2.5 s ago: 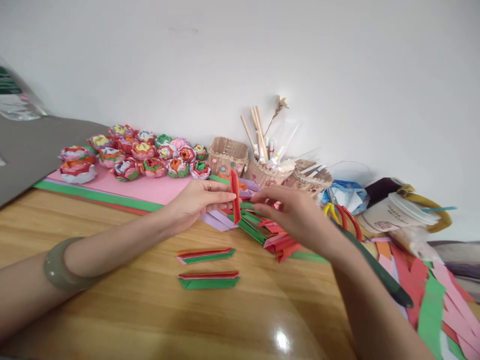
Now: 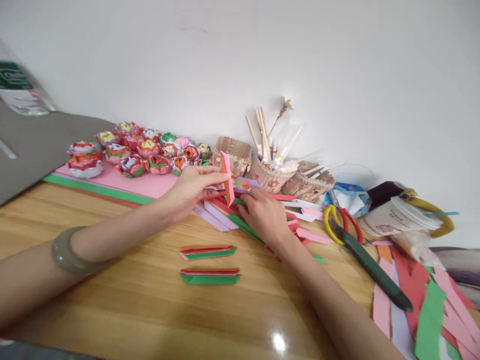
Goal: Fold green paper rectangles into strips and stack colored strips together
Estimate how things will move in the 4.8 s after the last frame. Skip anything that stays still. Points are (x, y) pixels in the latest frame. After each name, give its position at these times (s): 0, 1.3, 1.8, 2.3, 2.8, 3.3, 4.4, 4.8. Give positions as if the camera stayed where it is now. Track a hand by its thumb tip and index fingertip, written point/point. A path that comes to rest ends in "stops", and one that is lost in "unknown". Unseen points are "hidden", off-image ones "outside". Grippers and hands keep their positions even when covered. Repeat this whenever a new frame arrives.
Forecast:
stack of folded orange, red, pink and green paper strips: (227, 179) (241, 198) (232, 191) (243, 196) (233, 201) (231, 197) (235, 203) (239, 200)
left hand: (236, 176)/(231, 179) (246, 203)/(250, 203) (240, 194)/(243, 200) (252, 208)/(243, 219) (249, 197)/(244, 207) (250, 192)/(244, 203) (247, 203)/(246, 212) (247, 210)/(244, 219)
right hand: (242, 204)/(241, 205) (244, 195)/(248, 201) (246, 195)/(240, 180) (244, 191)/(242, 189) (213, 236)/(239, 164) (212, 243)/(248, 162) (248, 187)/(240, 179) (239, 200)/(236, 190)

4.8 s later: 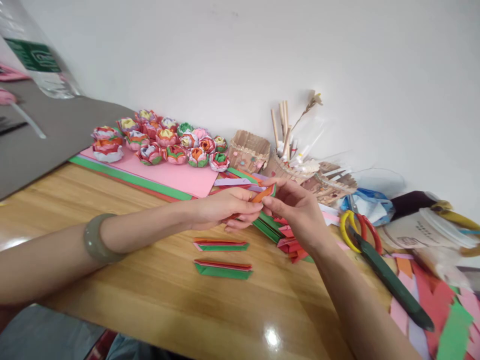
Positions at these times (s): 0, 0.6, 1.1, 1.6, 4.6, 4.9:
stack of folded orange, red, pink and green paper strips: (260, 197) (259, 198) (248, 214) (247, 220) (242, 222) (241, 224)
stack of folded paper strips with green outer layer: (221, 246) (221, 246) (221, 246) (232, 245) hidden hidden
left hand: (268, 208)/(264, 217) (258, 204)/(248, 214) (224, 246)/(224, 230) (216, 240)/(218, 250) (238, 224)/(243, 215) (234, 224)/(239, 212)
right hand: (263, 196)/(257, 186) (270, 199)/(257, 196) (262, 217)/(254, 222) (258, 222)/(255, 233) unknown

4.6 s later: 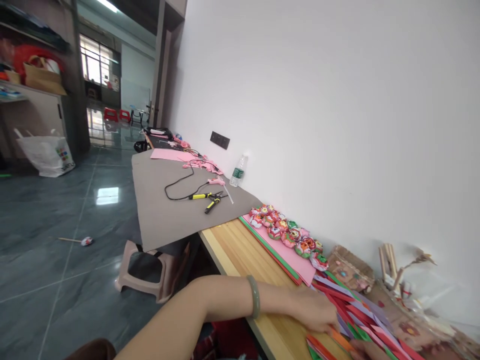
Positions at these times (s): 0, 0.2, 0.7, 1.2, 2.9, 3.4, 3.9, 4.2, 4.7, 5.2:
stack of folded orange, red, pink and green paper strips: (341, 340) (342, 341) (331, 338) (329, 331) (329, 333) (349, 349) outside outside (336, 306) (339, 321)
stack of folded paper strips with green outer layer: (318, 350) (318, 350) (318, 350) (318, 350) (318, 350) (318, 350) (318, 350) (318, 350) (318, 350) outside
left hand: (337, 339)/(341, 332) (335, 334)/(339, 325) (324, 328)/(325, 316) (323, 329)/(324, 317) (325, 331)/(326, 317) outside/(346, 349) outside outside (347, 330)/(340, 318) unknown

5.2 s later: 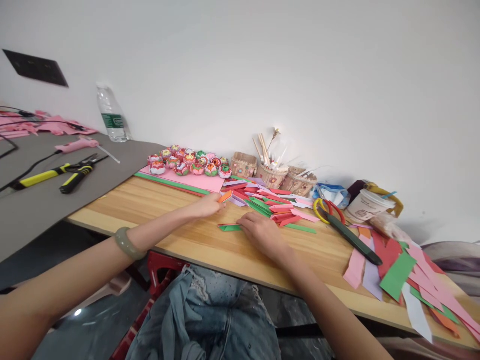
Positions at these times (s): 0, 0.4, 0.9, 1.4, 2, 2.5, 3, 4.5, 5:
stack of folded orange, red, pink and green paper strips: (234, 200) (236, 207) (236, 204) (238, 206) (239, 214) (244, 215) (243, 213) (254, 207) (253, 208)
stack of folded paper strips with green outer layer: (233, 228) (241, 220) (249, 210) (251, 212) (251, 209) hidden hidden hidden hidden
right hand: (239, 227)/(238, 225) (253, 221)/(242, 218) (255, 213)/(251, 199) (261, 209)/(256, 208) (259, 206)/(256, 206) (255, 208)/(257, 199) (257, 206)/(262, 201) (260, 207)/(263, 211) (258, 208)/(254, 197)

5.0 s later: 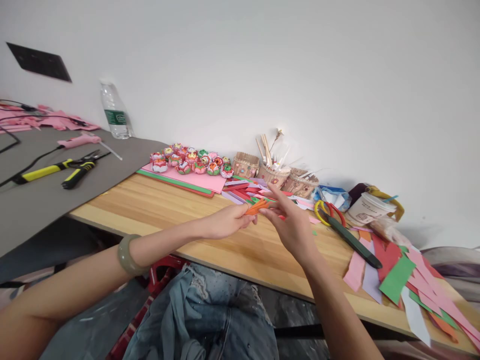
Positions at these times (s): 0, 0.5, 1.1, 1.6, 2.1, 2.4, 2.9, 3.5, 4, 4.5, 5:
stack of folded orange, red, pink and green paper strips: (256, 208) (246, 220) (244, 222) (238, 220) (238, 220) (239, 220) (246, 220) (245, 219) (254, 206) (266, 199) (271, 197)
left hand: (261, 224)/(260, 222) (247, 222)/(247, 215) (235, 219)/(240, 216) (235, 216)/(239, 214) (231, 219)/(234, 218) (232, 218)/(236, 219) (234, 216)/(233, 221) (234, 216)/(233, 221) (263, 203)/(256, 212) (270, 202)/(260, 210) (277, 197)/(266, 210)
right hand: (261, 208)/(257, 198) (258, 221)/(248, 212) (257, 226)/(248, 221) (257, 228)/(247, 218) (261, 228)/(249, 218) (261, 231)/(249, 218) (255, 226)/(251, 215) (255, 218)/(252, 221) (266, 199)/(263, 205) (269, 200)/(263, 193) (269, 197)/(268, 201)

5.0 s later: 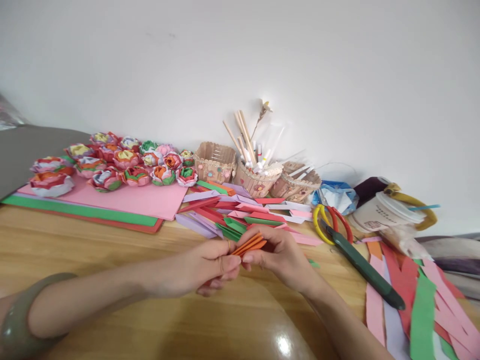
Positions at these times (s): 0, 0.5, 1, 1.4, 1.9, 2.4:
stack of folded orange, red, pink and green paper strips: (245, 249) (234, 270) (246, 279) (254, 272) (256, 276) (247, 240)
left hand: (254, 259)/(237, 269) (250, 253)/(251, 276) outside/(266, 304) (259, 324)/(270, 253) (251, 316)/(274, 277) (230, 249)/(228, 265)
right hand: (239, 258)/(239, 254) (244, 256)/(245, 259) (260, 254)/(256, 256) (271, 245)/(261, 248) (271, 251)/(259, 250) (242, 242)/(243, 241)

